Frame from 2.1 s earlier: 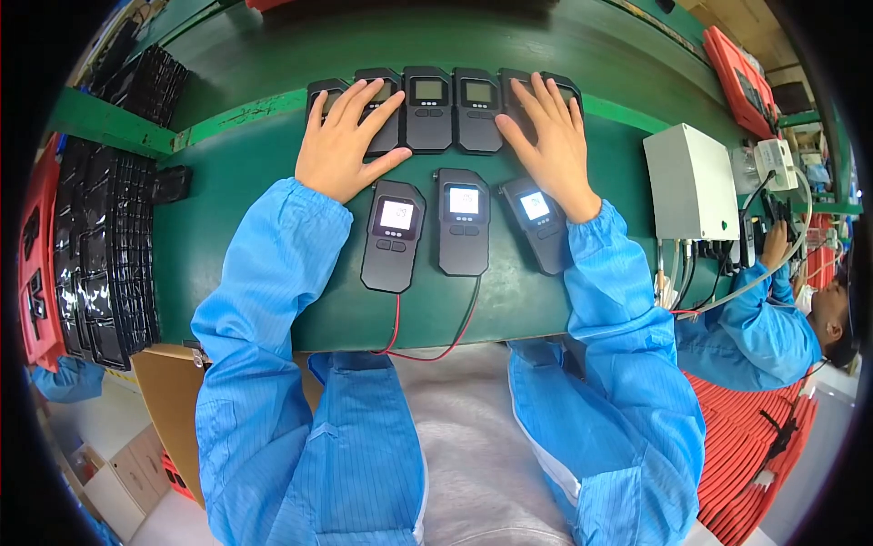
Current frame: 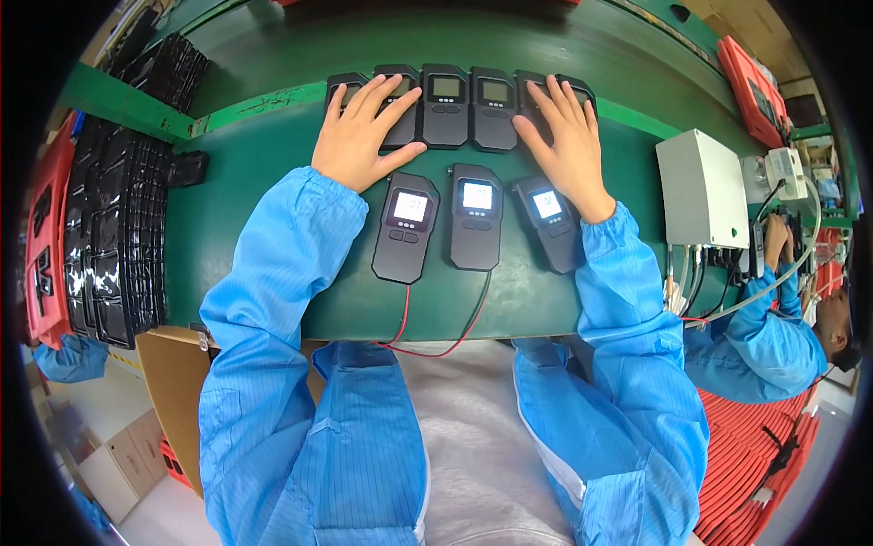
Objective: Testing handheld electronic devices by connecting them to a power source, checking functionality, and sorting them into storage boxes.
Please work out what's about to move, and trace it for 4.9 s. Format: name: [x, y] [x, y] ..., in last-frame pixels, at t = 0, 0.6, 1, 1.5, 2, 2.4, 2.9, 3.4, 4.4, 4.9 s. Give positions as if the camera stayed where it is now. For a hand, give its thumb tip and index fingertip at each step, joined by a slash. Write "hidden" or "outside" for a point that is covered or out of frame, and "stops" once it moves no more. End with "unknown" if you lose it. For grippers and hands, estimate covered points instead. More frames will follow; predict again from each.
black handheld tester: [551, 222] [551, 222] [551, 222] [551, 222] [551, 222] [571, 213] [596, 181] [669, 91] stops
black handheld tester: [344, 104] [344, 104] [344, 104] [344, 104] [344, 104] [344, 104] [344, 104] [368, 110] [429, 130] [438, 127]
yellow dummy battery power connector: hidden hidden hidden hidden hidden hidden [565, 211] [565, 211] [461, 149] [469, 151]

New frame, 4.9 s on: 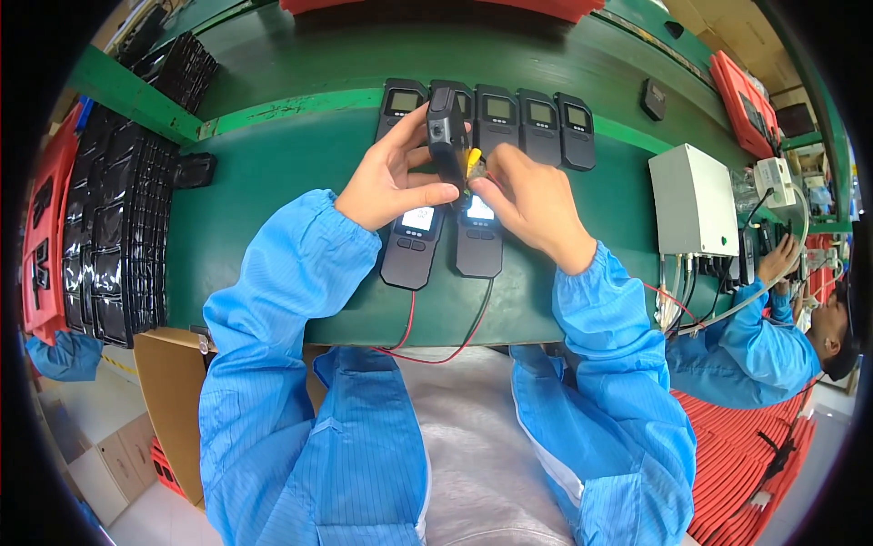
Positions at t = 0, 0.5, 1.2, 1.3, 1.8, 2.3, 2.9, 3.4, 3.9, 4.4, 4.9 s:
black handheld tester: [447, 139] [461, 154] [476, 157] [471, 144] [547, 129] [576, 205] [576, 229] [579, 219] stops
yellow dummy battery power connector: [473, 164] [485, 182] [499, 193] [496, 191] hidden hidden hidden hidden hidden hidden hidden
left hand: [455, 194]/[445, 103] [465, 210]/[455, 107] [481, 219]/[469, 109] [485, 209]/[463, 101] [478, 234]/[478, 162] [471, 253]/[481, 167] [470, 252]/[484, 165] [451, 205]/[459, 159] [424, 196]/[417, 177] [425, 196]/[407, 187] [419, 192]/[403, 183]
right hand: [477, 185]/[500, 178] [461, 216]/[500, 187] [468, 220]/[506, 191] [470, 208]/[503, 177] [537, 154]/[542, 137] [580, 216]/[576, 201] [583, 237]/[584, 216] [569, 173]/[564, 144] [482, 163]/[465, 158] [499, 148]/[464, 156] [480, 160]/[461, 156]

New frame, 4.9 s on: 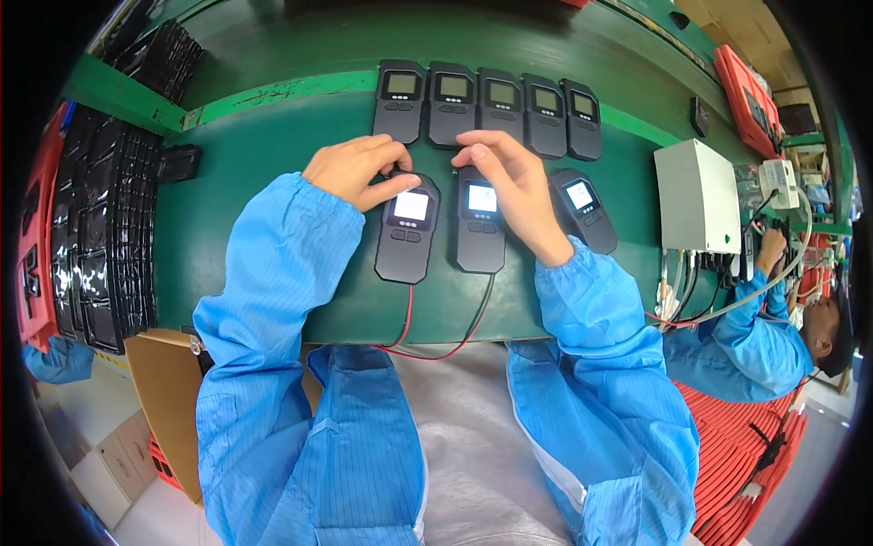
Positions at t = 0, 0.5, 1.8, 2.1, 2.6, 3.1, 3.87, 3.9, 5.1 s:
black handheld tester: hidden hidden [725, 234] [725, 234] [723, 209] [607, 40] outside outside outside
left hand: [414, 182]/[397, 172] [409, 176]/[398, 161] [209, 138]/[177, 130] [189, 154]/[175, 134] [198, 121]/[188, 100] [323, 111]/[322, 90] [345, 109]/[345, 91] stops
right hand: [480, 149]/[459, 144] [466, 159]/[458, 140] [465, 167]/[459, 151] [454, 166]/[446, 150] [696, 200]/[727, 189] [606, 52]/[601, 23] outside outside outside

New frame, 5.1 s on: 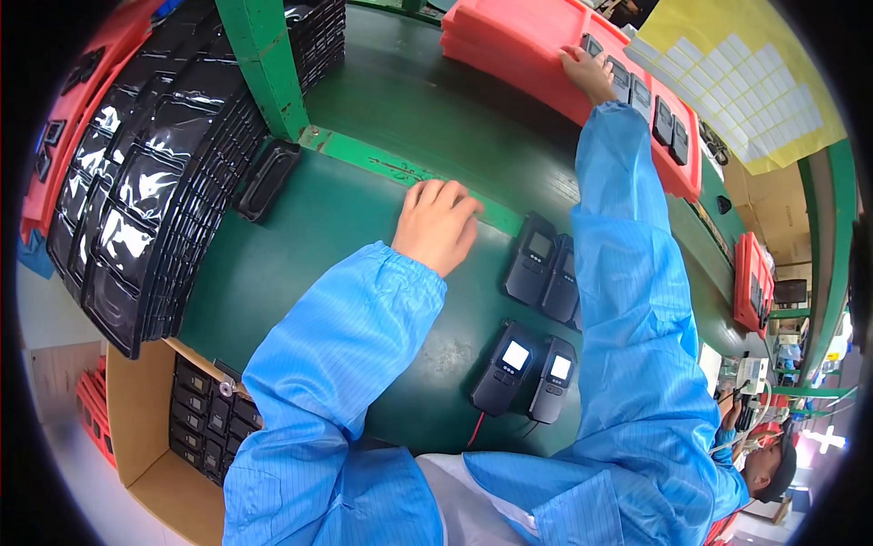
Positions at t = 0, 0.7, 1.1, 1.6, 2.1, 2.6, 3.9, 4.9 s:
black handheld tester: [554, 381] [554, 381] [554, 381] [554, 381] [554, 381] [554, 381] [593, 361] [666, 297]
black handheld tester: [532, 259] [532, 259] [532, 259] [532, 259] [532, 259] [532, 259] [532, 259] [479, 219]
black handheld tester: [593, 55] [597, 52] [581, 45] [602, 56] [604, 53] [615, 73] hidden hidden
left hand: [472, 222]/[479, 211] [474, 222]/[481, 211] [474, 220]/[480, 208] [476, 216]/[482, 206] [477, 221]/[483, 209] [470, 214]/[477, 203] [580, 306]/[567, 304] [509, 249]/[514, 191]
right hand: [560, 47]/[575, 46] [576, 54]/[594, 51] [575, 51]/[586, 39] [585, 54]/[603, 51] [575, 50]/[599, 52] [565, 235]/[568, 187] [553, 350]/[538, 337] [579, 334]/[569, 329]

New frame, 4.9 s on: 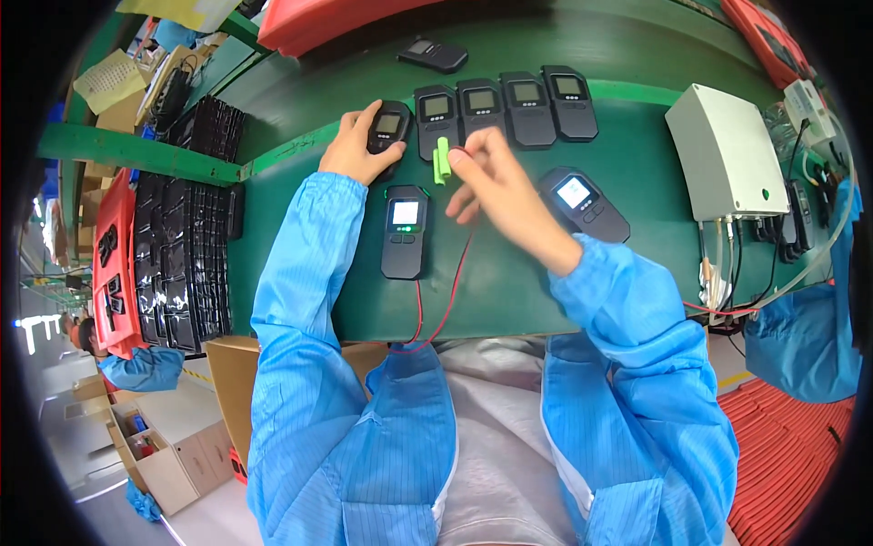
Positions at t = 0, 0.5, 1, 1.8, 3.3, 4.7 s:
black handheld tester: [404, 232] [404, 232] [404, 232] [404, 232] [381, 182] [307, 71]
black handheld tester: [386, 136] [421, 159] [421, 163] [448, 161] hidden [421, 218]
left hand: [401, 139]/[377, 99] [428, 191]/[389, 104] [440, 211]/[384, 113] [423, 209]/[404, 129] [359, 133]/[366, 101] [342, 67]/[302, 47]
right hand: [452, 157]/[454, 161] [453, 164]/[454, 161] [446, 173]/[464, 166] [458, 192]/[452, 163] [424, 209]/[409, 194] [429, 188]/[427, 145]

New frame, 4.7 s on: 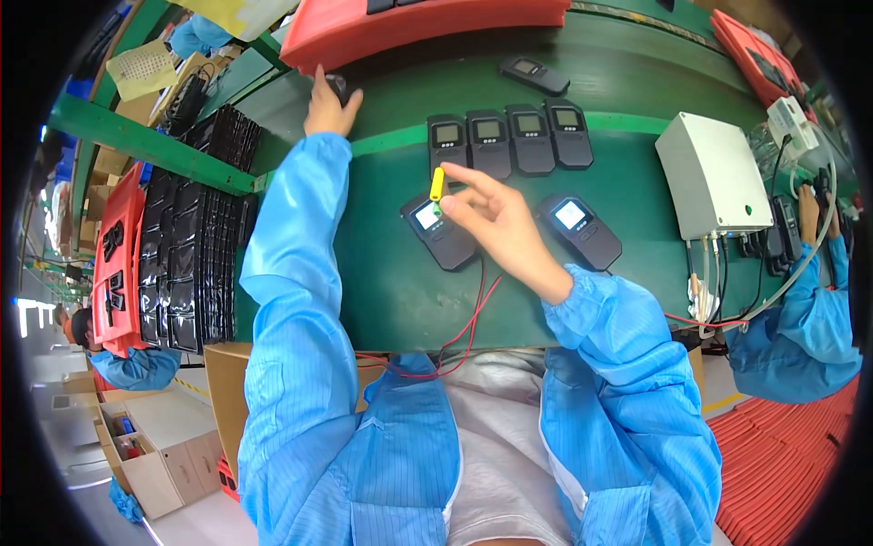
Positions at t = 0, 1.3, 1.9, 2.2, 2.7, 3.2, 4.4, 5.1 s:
black handheld tester: [336, 90] [381, 75] stops
black handheld tester: [449, 145] [425, 162] [429, 176] [394, 174] [370, 179] [364, 177] [390, 187] [396, 199]
left hand: [366, 90]/[331, 66] [429, 207]/[411, 127] [420, 202]/[417, 127] [397, 184]/[373, 119] [373, 178]/[341, 129] [366, 175]/[340, 130] [401, 188]/[365, 137] [413, 208]/[380, 145]
right hand: [448, 205]/[446, 167] [461, 199]/[463, 185] [453, 214]/[440, 211] [468, 201]/[451, 208] [455, 221]/[450, 205] [442, 251]/[435, 216] [452, 236]/[443, 209] [446, 255]/[439, 241]

